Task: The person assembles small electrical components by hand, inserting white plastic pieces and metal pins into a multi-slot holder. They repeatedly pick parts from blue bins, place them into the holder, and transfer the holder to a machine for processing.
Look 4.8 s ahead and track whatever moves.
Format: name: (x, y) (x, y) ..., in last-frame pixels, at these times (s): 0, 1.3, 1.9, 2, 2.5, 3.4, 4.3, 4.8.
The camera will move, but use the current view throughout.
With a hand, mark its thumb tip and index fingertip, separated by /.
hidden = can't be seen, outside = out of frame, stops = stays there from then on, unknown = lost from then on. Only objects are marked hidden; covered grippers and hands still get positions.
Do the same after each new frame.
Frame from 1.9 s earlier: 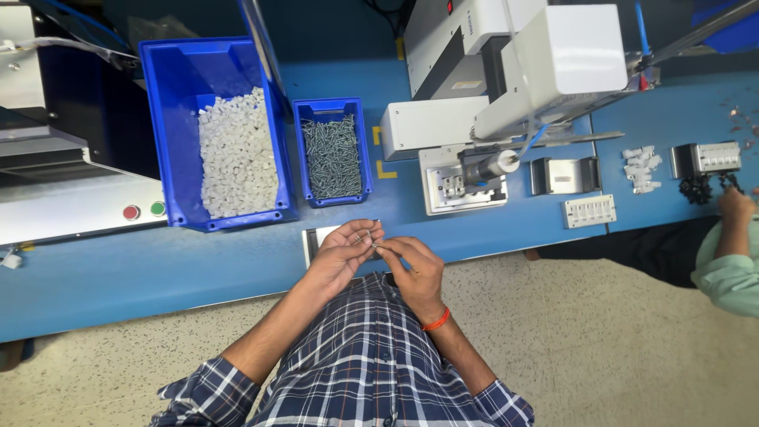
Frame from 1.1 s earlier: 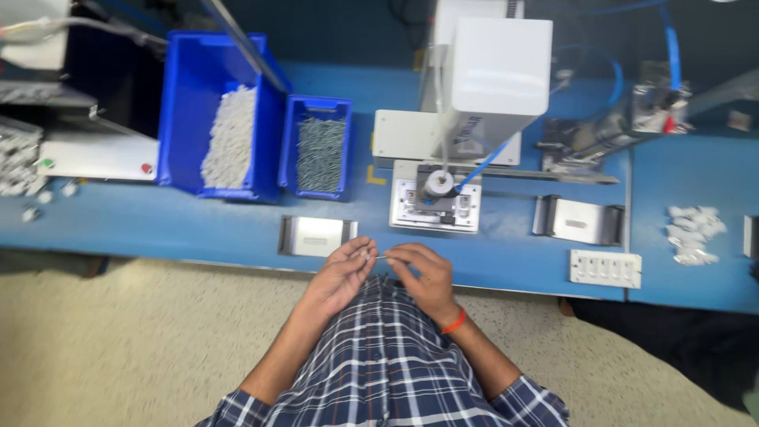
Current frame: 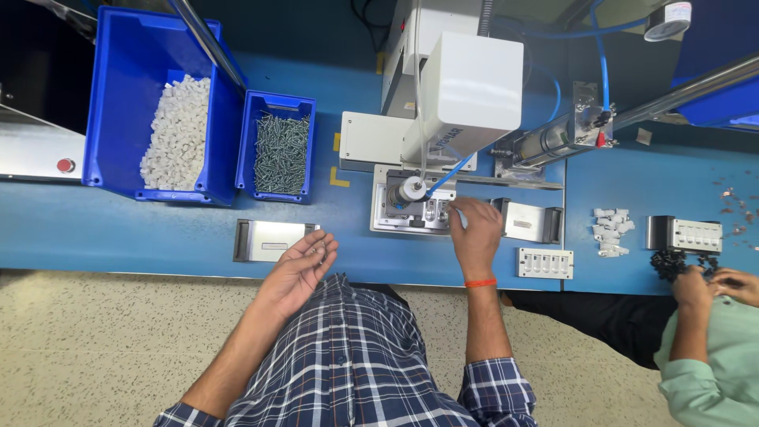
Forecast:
handful of metal pins: (312, 251) (306, 253) (289, 247) (289, 246) (287, 241) (283, 234) (288, 241) (285, 230)
left hand: (319, 250)/(324, 234) (315, 260)/(330, 235) (297, 251)/(311, 229) (297, 251)/(310, 228) (297, 243)/(303, 218) (291, 236)/(287, 227) (303, 247)/(295, 225) (296, 235)/(293, 220)
right hand: (451, 209)/(451, 204) (320, 260)/(320, 252) (378, 216)/(381, 213) (382, 214)/(385, 210) (368, 206)/(371, 199) (364, 210)/(367, 204) (303, 249)/(305, 236) (330, 228)/(331, 223)

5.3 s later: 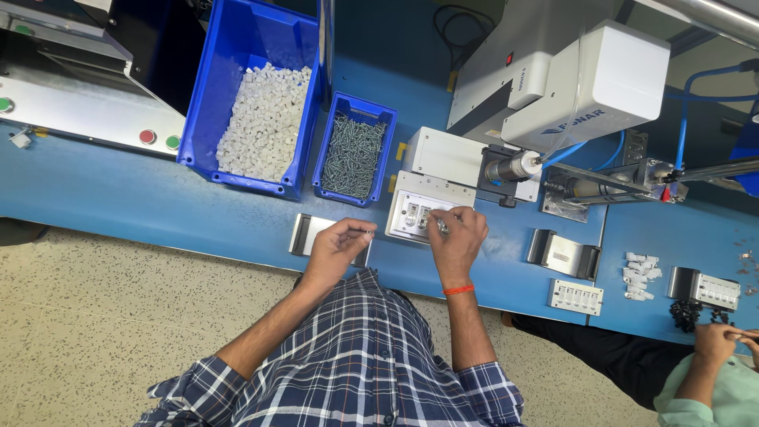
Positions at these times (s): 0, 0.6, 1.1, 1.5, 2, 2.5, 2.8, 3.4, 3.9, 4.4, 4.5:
metal multi-slot holder: (425, 218) (425, 218) (425, 218) (414, 212) (401, 212) (313, 238) (315, 234) (321, 238) stops
handful of metal pins: (352, 238) (382, 243) hidden hidden hidden hidden hidden hidden hidden hidden hidden
handful of white plastic pieces: hidden hidden hidden hidden hidden hidden (266, 146) (260, 140) (279, 207) (330, 260) (327, 259)
left hand: (369, 239)/(373, 230) (385, 249)/(386, 235) (368, 236)/(370, 217) (348, 236)/(349, 219) (259, 192)/(257, 182) (285, 164)/(274, 142) (282, 157)/(275, 146) (255, 127)/(267, 131) (275, 187)/(287, 200) (336, 252)/(339, 257) (332, 245)/(334, 253)
right hand: (430, 219)/(434, 214) (395, 251)/(395, 242) (419, 211)/(423, 206) (411, 210)/(423, 194) (403, 236)/(408, 191) (319, 259)/(319, 220) (318, 253)/(318, 214) (330, 263)/(338, 241) (336, 251)/(335, 229) (338, 259)/(337, 248) (341, 254)/(339, 244)

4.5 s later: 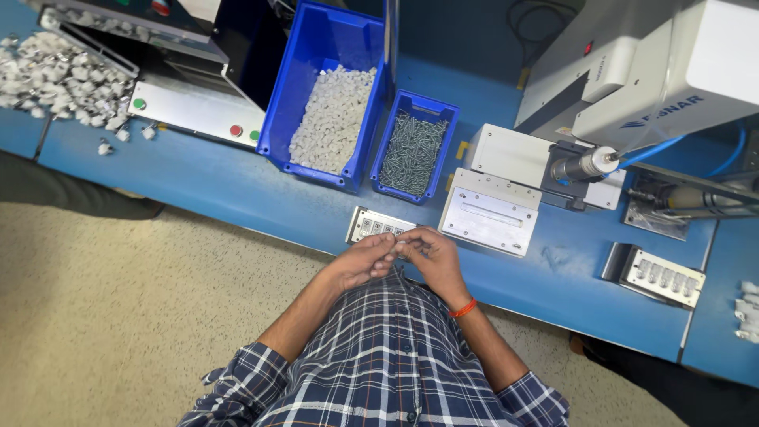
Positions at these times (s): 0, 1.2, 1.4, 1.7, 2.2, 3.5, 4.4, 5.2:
handful of white plastic pieces: (387, 253) (349, 233) (349, 233) (353, 232) (366, 238) (354, 240) (350, 235) (344, 237)
left hand: (393, 239)/(395, 247) (352, 232)/(363, 228) (351, 231)/(364, 228) (354, 233)/(366, 228) (367, 237)/(380, 230) (353, 229)/(366, 230) (351, 227)/(362, 231) (347, 230)/(353, 231)
right hand: (401, 248)/(400, 238) (415, 242)/(416, 239) (414, 241)/(414, 238) (415, 239)/(417, 237) (369, 241)/(372, 227) (393, 232)/(398, 225) stops

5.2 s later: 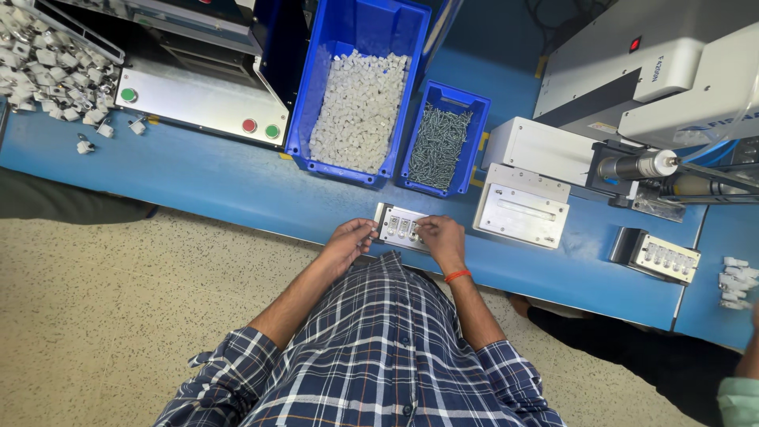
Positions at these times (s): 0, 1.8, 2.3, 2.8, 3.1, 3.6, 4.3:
handful of white plastic pieces: (366, 234) hidden hidden (365, 226) (360, 220) (357, 218) (353, 216)

